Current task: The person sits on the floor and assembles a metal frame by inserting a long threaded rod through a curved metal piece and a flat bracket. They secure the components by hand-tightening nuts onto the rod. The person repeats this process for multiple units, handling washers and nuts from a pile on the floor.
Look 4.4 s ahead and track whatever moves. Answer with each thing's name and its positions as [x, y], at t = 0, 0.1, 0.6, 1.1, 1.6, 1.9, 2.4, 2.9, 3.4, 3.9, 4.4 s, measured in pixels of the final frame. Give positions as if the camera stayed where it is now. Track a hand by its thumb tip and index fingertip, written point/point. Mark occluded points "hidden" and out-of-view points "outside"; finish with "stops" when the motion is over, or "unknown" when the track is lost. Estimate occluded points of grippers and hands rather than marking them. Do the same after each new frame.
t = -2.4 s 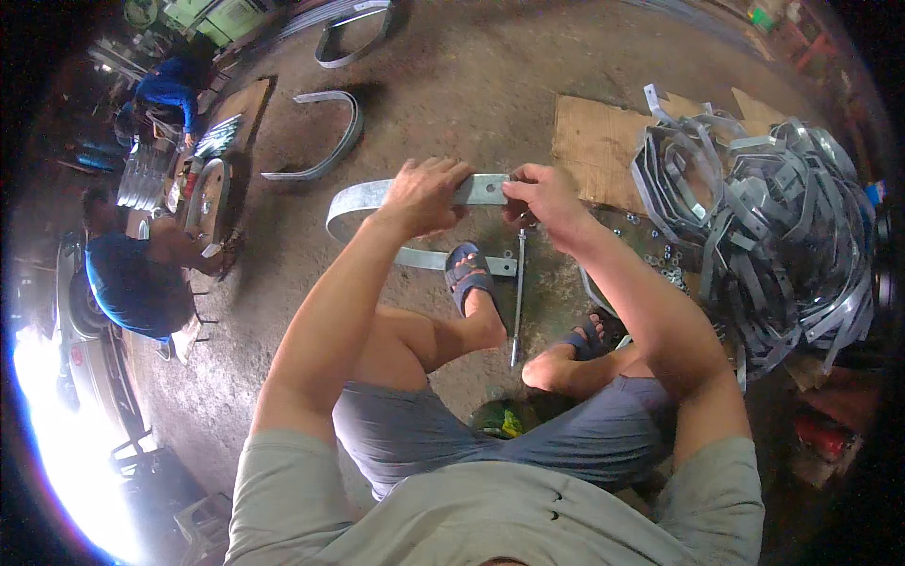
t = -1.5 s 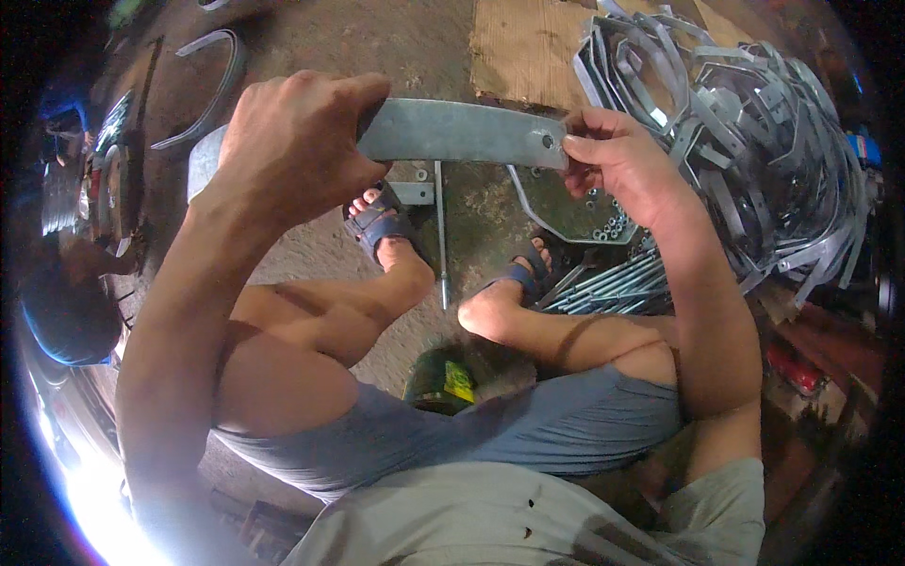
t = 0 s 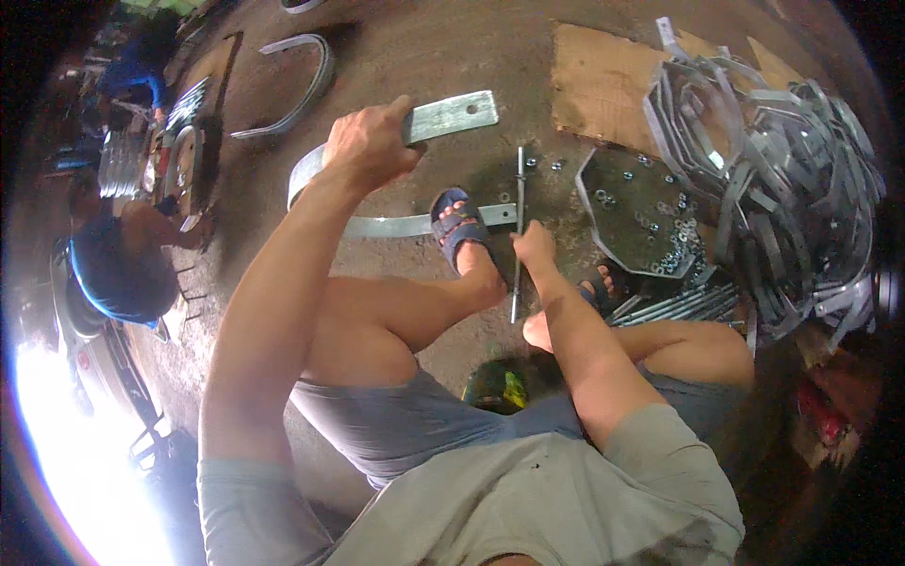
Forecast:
long threaded steel rod with nuts: [519, 233] [520, 236] [507, 177] [535, 127] [541, 103] [535, 104] [534, 131] [496, 169] [485, 172] [517, 163] [576, 146]
left hand: [416, 147]/[405, 119] [413, 148]/[402, 122] [449, 136]/[450, 92] [410, 117]/[419, 91] [410, 115]/[419, 93] [411, 116]/[421, 92] [444, 124]/[448, 89] [433, 122]/[438, 96] [422, 125]/[430, 96] [434, 128]/[440, 97] [445, 133]/[453, 101]
right hand: [514, 238]/[530, 233] [513, 244]/[526, 239] [500, 184]/[501, 182] [543, 129]/[523, 156] [545, 106]/[534, 145] [539, 111]/[526, 145] [538, 107]/[516, 119] [490, 156]/[489, 176] [480, 149]/[480, 174] [504, 144]/[503, 165] [566, 126]/[562, 147]

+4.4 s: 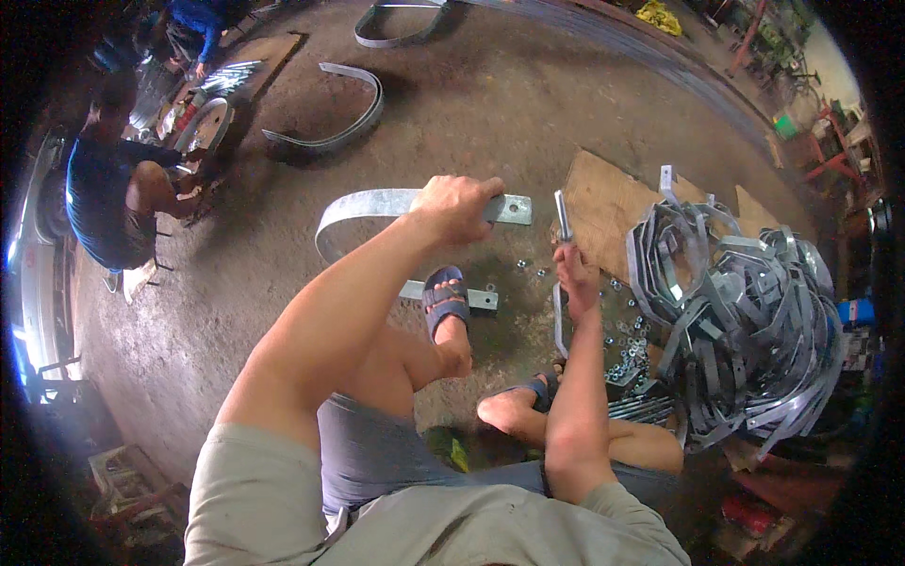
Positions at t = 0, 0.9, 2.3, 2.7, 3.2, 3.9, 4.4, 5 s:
U-shaped galvanized metal strap: [351, 205] [345, 236] [347, 245] [347, 245] [347, 245] [347, 216] [382, 230] [348, 210]
long threaded steel rod with nuts: [573, 262] [592, 225] [646, 141] [678, 229] [710, 231] [709, 241] [625, 260] [510, 263]
left hand: [479, 223]/[492, 198] [494, 268]/[495, 237] [532, 242]/[534, 223] [523, 230]/[516, 223] [568, 323]/[558, 301] [423, 247]/[438, 215] [457, 259]/[473, 223] [439, 200]/[447, 174]
right hand: [568, 244]/[558, 259] [576, 203]/[572, 219] [578, 189]/[596, 178] [648, 211]/[658, 219] [697, 202]/[693, 218] [730, 180]/[701, 190] [590, 250]/[600, 254] [490, 231]/[491, 247]

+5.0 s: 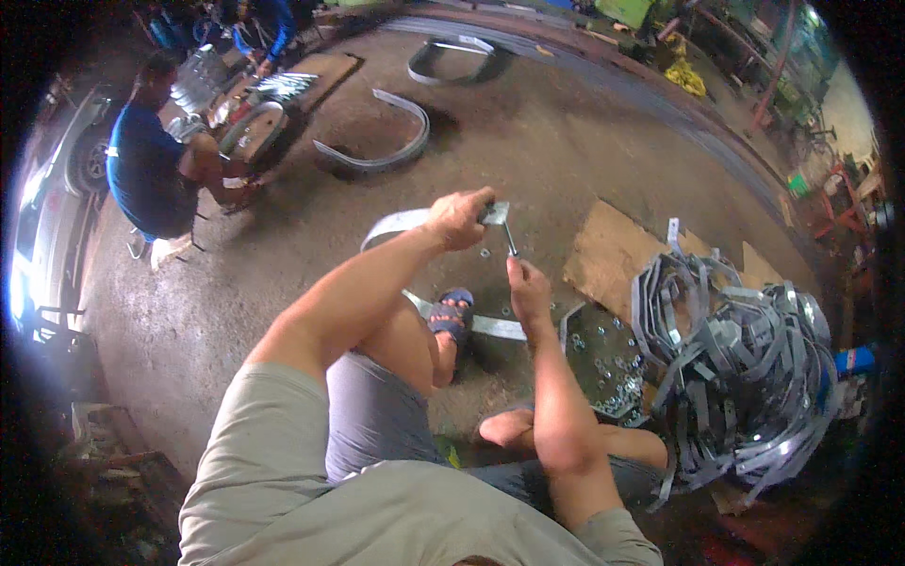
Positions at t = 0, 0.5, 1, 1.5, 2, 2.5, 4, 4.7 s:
U-shaped galvanized metal strap: [393, 224] [379, 228] [374, 227] [371, 231] [395, 237] [408, 245] [412, 259] [422, 262]
long threaded steel rod with nuts: [526, 287] [499, 274] [497, 274] [513, 271] [616, 279] [685, 240] [598, 179] [653, 223]
left hand: [474, 225]/[484, 204] [463, 224]/[464, 207] [450, 224]/[458, 205] [455, 222]/[457, 203] [507, 254]/[513, 230] [552, 283]/[554, 254] [537, 304]/[536, 275] [539, 307]/[543, 293]
right hand: [513, 258]/[511, 273] [484, 250]/[484, 260] [477, 244]/[479, 266] [485, 243]/[495, 263] [586, 256]/[600, 277] [596, 260]/[628, 254] [626, 123]/[603, 161] [684, 194]/[647, 211]

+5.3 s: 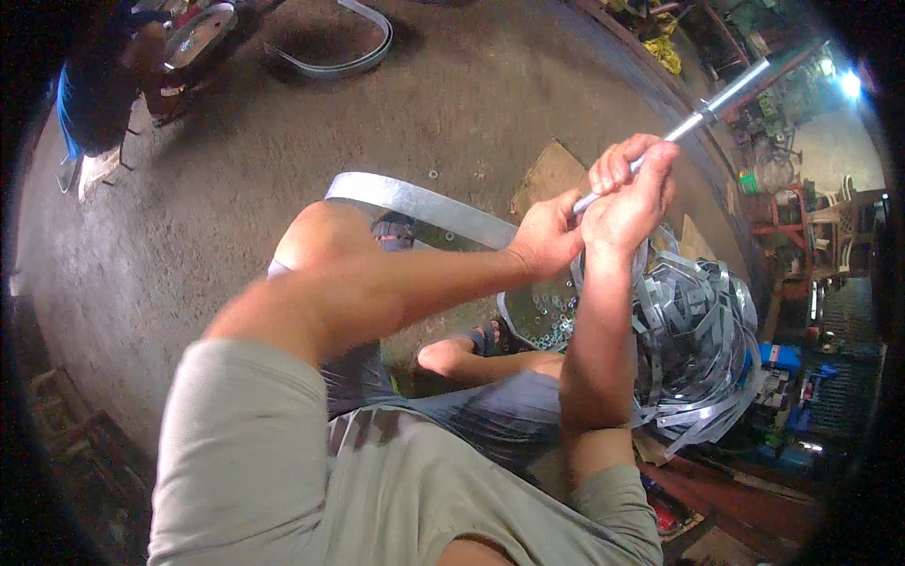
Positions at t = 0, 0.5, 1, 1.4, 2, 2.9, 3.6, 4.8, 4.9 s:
U-shaped galvanized metal strap: [368, 187] [384, 190] [395, 199] stops
long threaded steel rod with nuts: [643, 158] [661, 214] [651, 204] [646, 207] [660, 209] [639, 191] [644, 210] [638, 208] [650, 222]
left hand: [594, 225]/[580, 218] [604, 253]/[577, 249] [600, 246]/[573, 256] [610, 241]/[582, 247] [615, 243]/[579, 250] [594, 217]/[596, 213] [596, 237]/[598, 221] [513, 275]/[518, 264] [510, 289]/[515, 278]
right hand: [681, 151]/[635, 156] [723, 209]/[665, 215] [700, 187]/[660, 215] [690, 174]/[650, 210] [754, 221]/[683, 209] [749, 143]/[698, 139] [743, 209]/[690, 199] [724, 186]/[669, 194] [736, 220]/[673, 225]

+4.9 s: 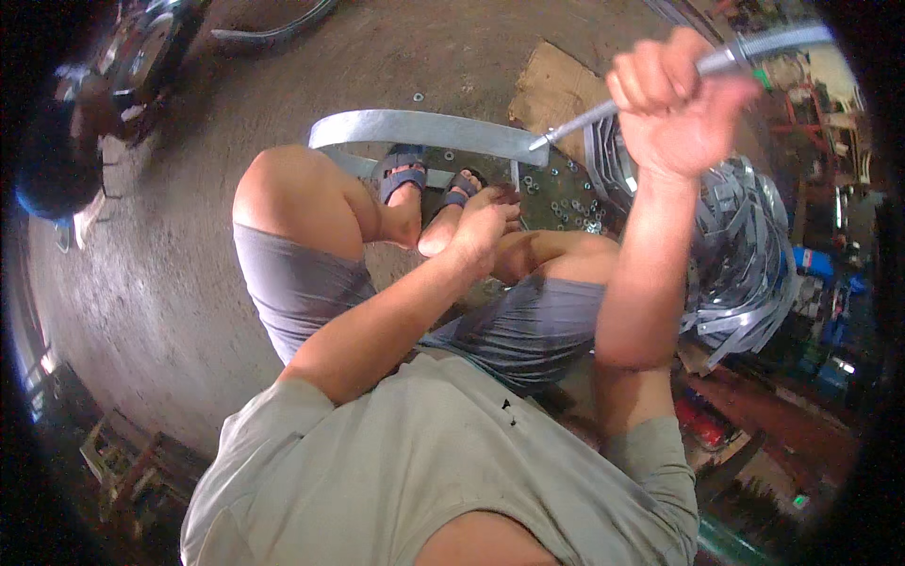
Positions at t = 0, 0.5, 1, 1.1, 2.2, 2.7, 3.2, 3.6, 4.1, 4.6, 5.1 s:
U-shaped galvanized metal strap: [356, 126] [351, 131] [342, 132] [345, 131] [338, 133] [338, 133] [338, 133] [338, 133] [350, 132] stops
long threaded steel rod with nuts: [655, 88] [659, 94] [645, 69] [658, 78] [663, 92] [661, 105] [658, 106] [634, 94] [638, 94] [649, 87] [660, 118]
left hand: [516, 198]/[520, 185] [521, 153]/[533, 158] [515, 149]/[535, 159] [521, 166]/[528, 175] [631, 99]/[624, 115] [644, 127]/[627, 113] [646, 128]/[627, 123] [565, 160]/[561, 132] [534, 158]/[538, 153] [530, 167]/[524, 163] [623, 141]/[608, 133]
right hand: [762, 80]/[685, 91] [767, 80]/[682, 81] [696, 50]/[654, 19] [683, 65]/[672, 38] [674, 61]/[688, 51] [670, 75]/[687, 59] [671, 69]/[693, 52] [676, 61]/[690, 48] [636, 95]/[643, 61] [644, 67]/[669, 64] [685, 41]/[668, 42]

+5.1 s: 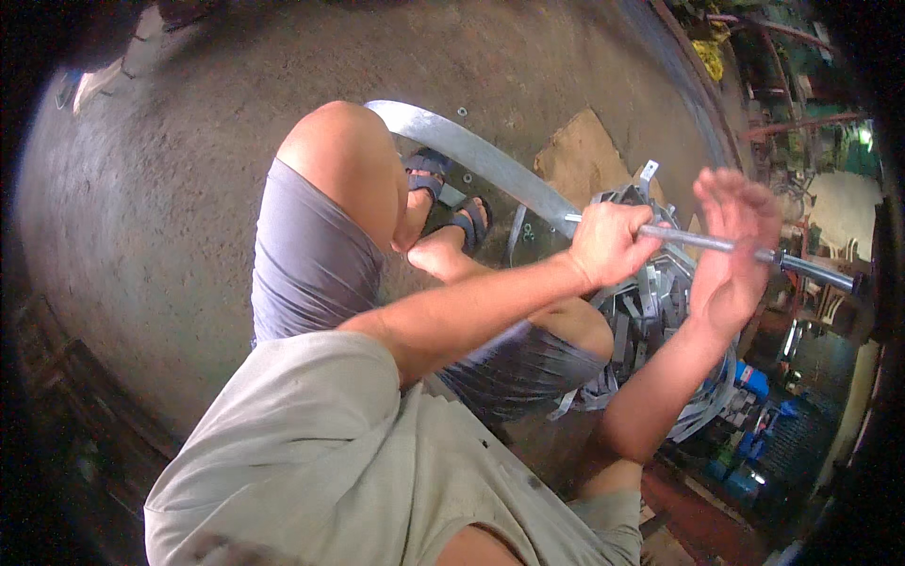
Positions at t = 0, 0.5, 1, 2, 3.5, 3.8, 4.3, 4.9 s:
long threaded steel rod with nuts: [700, 241] [703, 231] [705, 230] [716, 189] [714, 189] [649, 147] [677, 164] [696, 170]
left hand: [654, 240]/[643, 227] [664, 235]/[648, 228] [664, 244]/[649, 222] [655, 226]/[634, 209] [617, 224]/[609, 204] [616, 192]/[599, 202] [636, 180]/[609, 209] [607, 205]/[610, 200]
right hand: [758, 207]/[743, 197] [792, 248]/[750, 211] [815, 244]/[778, 215] [797, 186]/[763, 169] [832, 197]/[806, 181] [812, 196]/[794, 146] [656, 211]/[650, 180] [741, 191]/[695, 181]

